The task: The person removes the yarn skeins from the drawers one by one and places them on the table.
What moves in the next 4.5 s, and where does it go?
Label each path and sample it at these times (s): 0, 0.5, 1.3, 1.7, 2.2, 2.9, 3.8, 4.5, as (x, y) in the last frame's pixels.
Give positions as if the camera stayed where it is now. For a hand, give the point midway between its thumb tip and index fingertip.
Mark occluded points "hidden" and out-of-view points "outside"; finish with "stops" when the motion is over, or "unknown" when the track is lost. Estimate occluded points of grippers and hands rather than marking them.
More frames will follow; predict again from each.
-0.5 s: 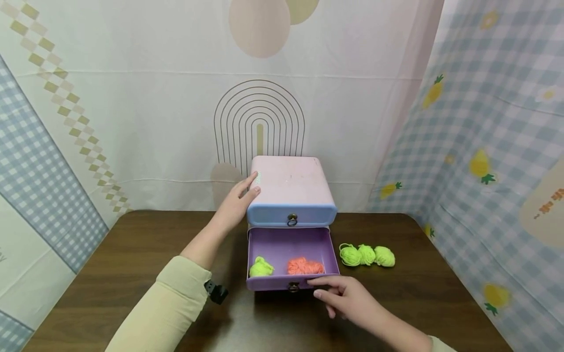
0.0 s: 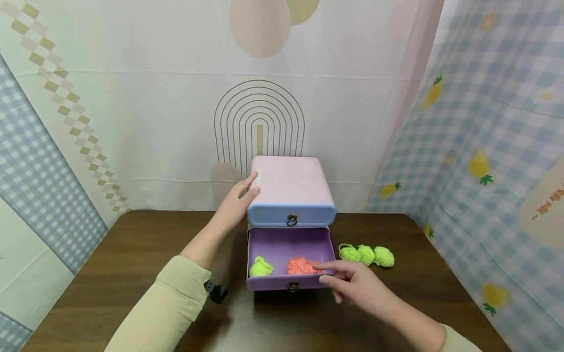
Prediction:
coral pink yarn skein: (304, 266) (304, 266) (301, 267) (299, 267) (297, 267) (296, 266) (299, 257) (321, 238)
right hand: (318, 273) (314, 262) (307, 267) (307, 269) (307, 270) (305, 268) (308, 258) (330, 242)

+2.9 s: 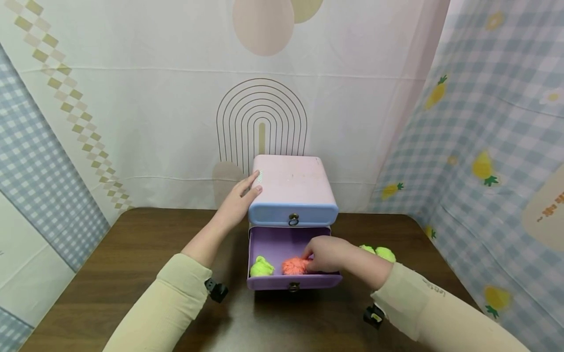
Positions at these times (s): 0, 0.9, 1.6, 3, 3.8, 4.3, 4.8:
coral pink yarn skein: (297, 266) (301, 257) (325, 239) (368, 273) (368, 271) (377, 281) (377, 281)
right hand: (307, 268) (309, 257) (331, 242) (371, 277) (371, 272) (370, 265) (364, 259)

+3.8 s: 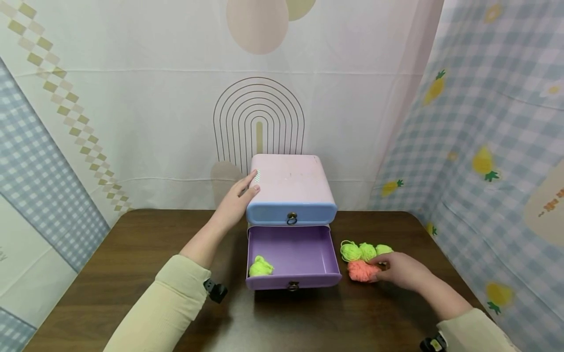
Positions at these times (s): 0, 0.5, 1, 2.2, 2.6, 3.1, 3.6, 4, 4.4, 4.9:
right hand: (371, 271) (370, 264) (364, 258) (287, 258) (272, 263) (264, 267) (263, 269) (264, 271) (265, 267) (267, 261)

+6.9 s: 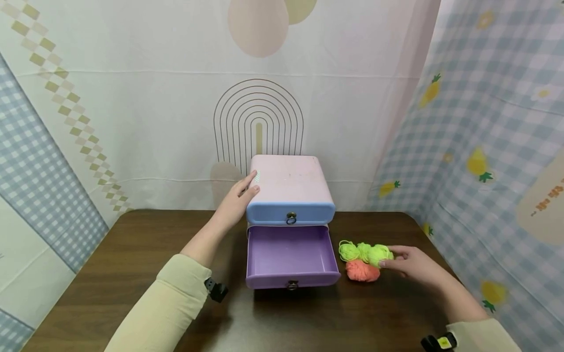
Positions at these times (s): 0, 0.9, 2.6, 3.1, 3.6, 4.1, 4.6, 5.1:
neon green yarn skein: (380, 256) (386, 270) stops
right hand: (381, 254) (390, 267) (364, 277) (342, 290) (311, 296) (297, 295) (292, 293) (292, 290)

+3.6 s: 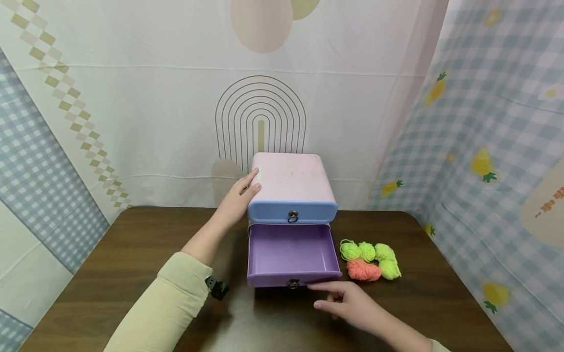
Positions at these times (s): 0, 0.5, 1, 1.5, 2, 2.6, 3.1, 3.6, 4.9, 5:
pinkish-purple drawer with ring pull: (293, 260) (293, 260) (293, 259) (292, 259) (291, 250) (291, 236) (289, 232) stops
right hand: (312, 295) (298, 294) (293, 292) (293, 289) (290, 273) (291, 249) (290, 241) (293, 249) (293, 257) (292, 257)

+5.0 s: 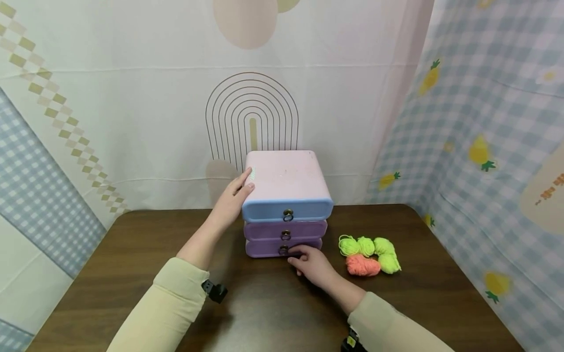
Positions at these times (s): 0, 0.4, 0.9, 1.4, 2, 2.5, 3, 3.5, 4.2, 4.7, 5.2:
purple drawer with ring pull: (284, 248) (283, 248) (284, 248) (284, 250) (285, 256) (287, 265) (287, 273) (288, 276) stops
right hand: (290, 256) (287, 256) (286, 255) (287, 256) (288, 268) (292, 283) (294, 297) (293, 303) (293, 309) (299, 309) (304, 307)

